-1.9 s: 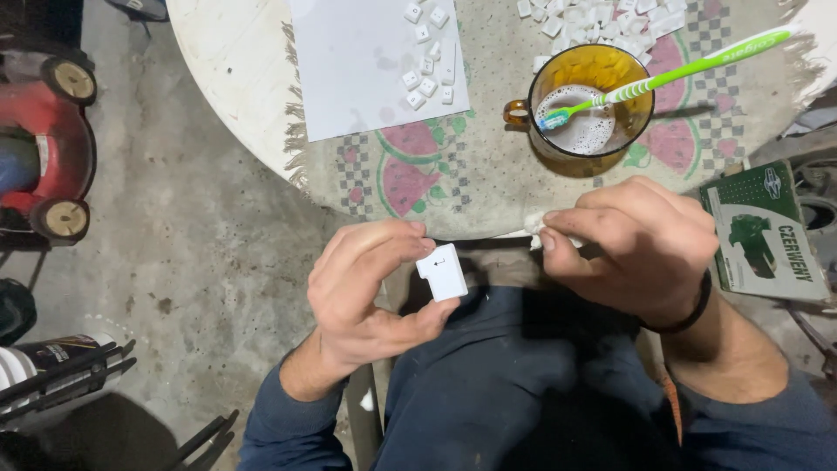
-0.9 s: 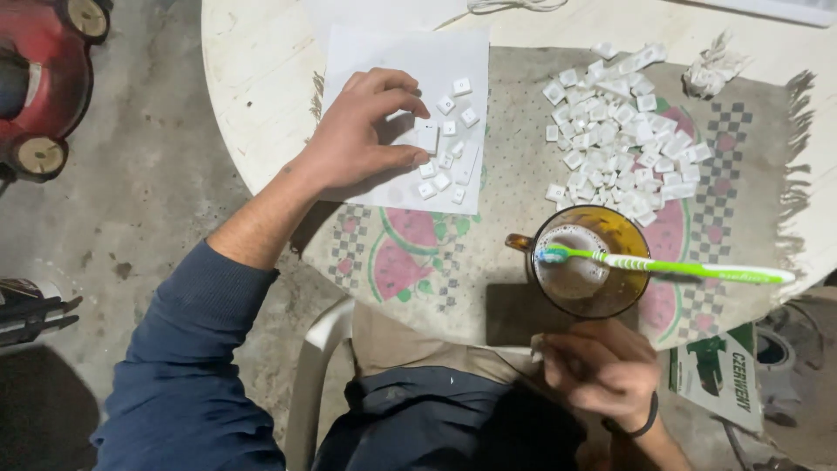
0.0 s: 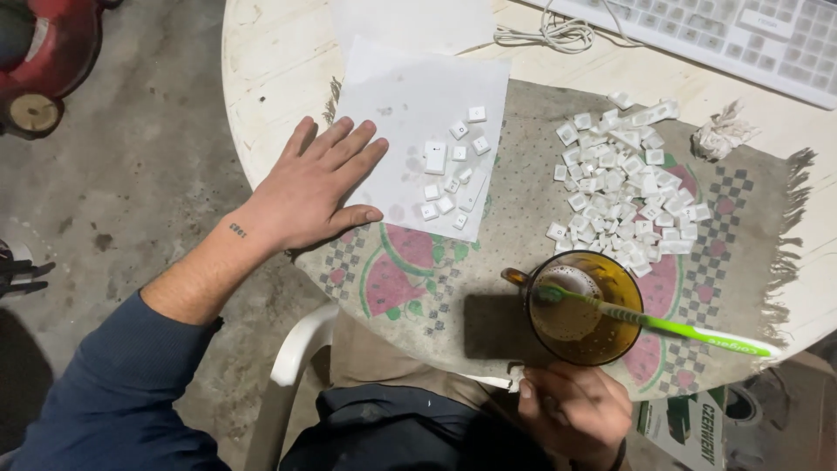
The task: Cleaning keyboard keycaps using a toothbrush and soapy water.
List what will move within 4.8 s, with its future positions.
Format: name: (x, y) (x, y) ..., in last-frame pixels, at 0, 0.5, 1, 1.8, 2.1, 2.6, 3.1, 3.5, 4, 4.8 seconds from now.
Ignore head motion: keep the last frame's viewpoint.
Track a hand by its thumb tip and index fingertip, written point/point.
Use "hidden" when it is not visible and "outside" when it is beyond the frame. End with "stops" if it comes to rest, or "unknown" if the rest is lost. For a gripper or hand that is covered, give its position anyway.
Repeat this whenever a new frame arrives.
small crumpled white tissue: (515, 378) (521, 371) (524, 377) (529, 386) (524, 387) (661, 354) (652, 371) stops
oblong white keycap: hidden hidden hidden hidden (636, 155) (525, 245) (413, 337) (404, 356) (409, 354) (425, 374)
green and white toothbrush: (650, 323) (650, 323) (650, 323) (650, 323) (650, 323) (650, 323) (650, 323) (622, 366) (627, 373) (602, 347)
left hand: (379, 216)/(380, 138) (382, 236)/(382, 154) (465, 222)/(491, 170) (627, 165)/(631, 162) (642, 178)/(641, 144) (411, 301)/(434, 287) (385, 354)/(385, 310) (397, 372)/(393, 346) (395, 360)/(407, 348) (417, 384)/(429, 365)
right hand: (526, 377)/(540, 379) (528, 374)/(537, 368) (530, 397)/(542, 402) (536, 386)/(548, 393) (535, 393)/(542, 385) (681, 357)/(697, 344) (765, 461)/(796, 443) (626, 409)/(671, 402) (590, 427)/(636, 405) (625, 411)/(614, 374)

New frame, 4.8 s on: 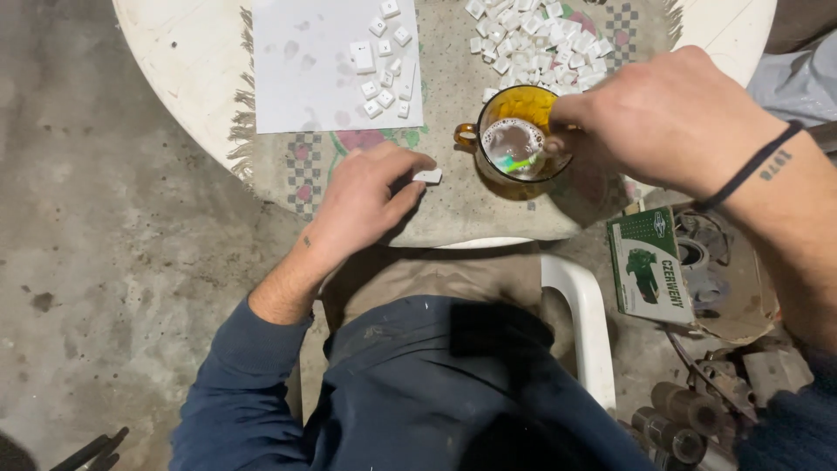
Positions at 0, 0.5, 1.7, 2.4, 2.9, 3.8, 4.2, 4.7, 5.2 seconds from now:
oblong white keycap: (428, 175) (443, 181) (554, 156) (542, 141) (537, 140) (518, 147) (524, 120) (533, 135) (528, 138)
green and white toothbrush: (565, 141) (576, 131) (576, 164) (596, 158) (610, 160) (585, 161) (584, 162) (574, 166) (581, 172)
left hand: (423, 186)/(429, 166) (435, 191)/(439, 169) (523, 169)/(554, 140) (528, 146)/(543, 128) (528, 149)/(542, 131) (525, 161)/(538, 128) (525, 143)/(528, 111) (529, 158)/(545, 130) (518, 151)/(534, 127)
right hand: (595, 127)/(580, 112) (590, 118)/(599, 98) (615, 170)/(619, 162) (628, 163)/(636, 155) (636, 164)/(644, 156) (615, 165)/(617, 159) (609, 166)/(607, 163) (602, 171)/(602, 168) (609, 177)/(608, 171)

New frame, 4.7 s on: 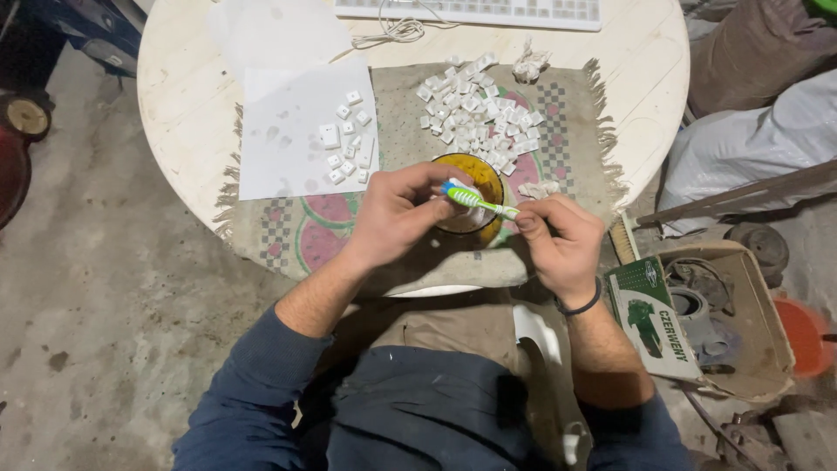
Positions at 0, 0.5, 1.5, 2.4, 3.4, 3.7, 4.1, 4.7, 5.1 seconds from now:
oblong white keycap: (452, 186) (445, 188) (418, 195) (462, 197) hidden hidden hidden hidden (431, 194)
green and white toothbrush: (515, 213) (523, 218) (503, 191) (544, 219) (530, 213) (523, 223) (524, 231) (540, 202) (488, 191)
left hand: (452, 205)/(462, 181) (437, 199)/(448, 179) (423, 207)/(422, 189) (463, 206)/(468, 190) (466, 218)/(458, 200) (461, 219)/(468, 198) (452, 222)/(470, 206) (438, 212)/(446, 186) (432, 211)/(432, 188)
right hand: (519, 212)/(523, 210) (525, 216)/(528, 212) (517, 190)/(519, 183) (550, 215)/(556, 209) (526, 214)/(542, 205) (522, 223)/(538, 212) (524, 234)/(542, 221) (552, 207)/(562, 202) (505, 187)/(511, 180)

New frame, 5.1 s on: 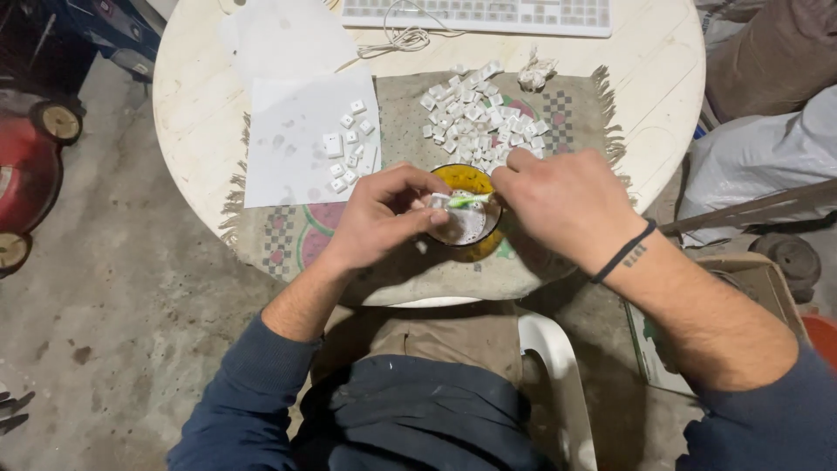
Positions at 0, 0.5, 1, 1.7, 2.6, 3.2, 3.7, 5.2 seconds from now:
oblong white keycap: (439, 200) (431, 182) (448, 152) (467, 155) (484, 167) (482, 157) (483, 159) (459, 194)
green and white toothbrush: (497, 198) (507, 210) (506, 220) (506, 203) (511, 215) (518, 216) (519, 212) (540, 210)
left hand: (440, 217)/(441, 194) (431, 187)/(436, 168) (451, 153)/(432, 138) (470, 160)/(463, 148) (486, 175)/(481, 166) (485, 165)/(480, 156) (490, 165)/(485, 154) (476, 215)/(489, 199)
right hand: (515, 194)/(521, 187) (512, 210)/(524, 198) (521, 240)/(513, 212) (516, 229)/(510, 195) (520, 236)/(513, 207) (527, 239)/(524, 205) (529, 239)/(526, 208) (571, 227)/(551, 201)

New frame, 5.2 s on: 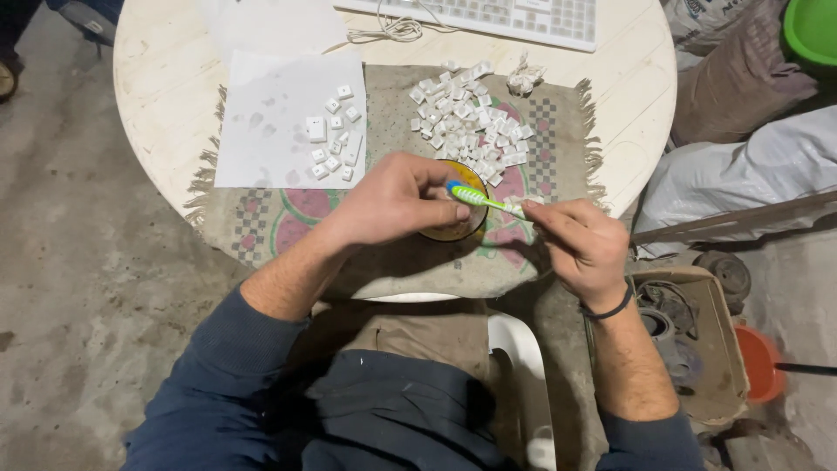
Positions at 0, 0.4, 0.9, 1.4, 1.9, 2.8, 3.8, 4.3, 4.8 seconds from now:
oblong white keycap: (446, 192) (451, 195) (451, 195) (450, 195) (455, 195) (465, 194) (410, 177) (430, 186) (455, 186)
green and white toothbrush: (522, 213) (531, 220) (516, 220) (536, 223) (519, 223) (520, 187) (520, 202) (497, 197) (514, 249)
left hand: (462, 214)/(475, 199) (454, 212)/(458, 203) (474, 229)/(479, 209) (453, 211)/(461, 201) (475, 229)/(478, 210) (464, 206)/(464, 192) (415, 188)/(427, 163) (428, 201)/(426, 183) (456, 203)/(445, 182)
right hand: (550, 232)/(533, 205) (556, 236)/(537, 212) (542, 234)/(528, 211) (556, 235)/(542, 214) (541, 234)/(529, 213) (489, 200)/(491, 188) (541, 210)/(520, 187) (523, 204)/(502, 195) (519, 270)/(521, 240)

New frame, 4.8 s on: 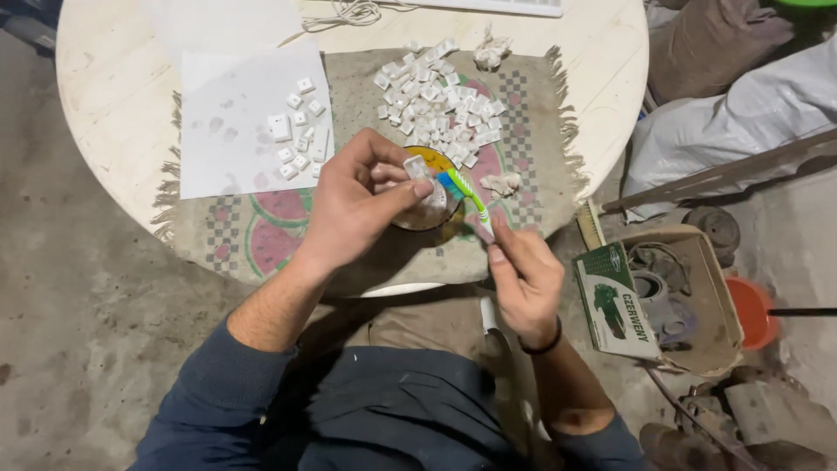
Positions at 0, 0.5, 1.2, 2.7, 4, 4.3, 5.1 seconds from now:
oblong white keycap: (418, 170) (411, 174) (413, 172) (411, 179) (420, 195) (414, 183) (420, 182)
green and white toothbrush: (488, 228) (468, 224) (469, 226) (463, 237) (519, 242) (490, 239) (472, 217)
left hand: (421, 187)/(407, 167) (420, 191)/(407, 175) (420, 191)/(409, 176) (419, 196)/(399, 103) (420, 208)/(420, 183) (418, 196)/(417, 179) (431, 192)/(443, 183)
right hand: (495, 249)/(494, 219) (473, 245)/(474, 218) (474, 243)/(475, 217) (472, 254)/(473, 232) (526, 257)/(529, 237) (496, 259)/(498, 236) (473, 236)/(480, 211)

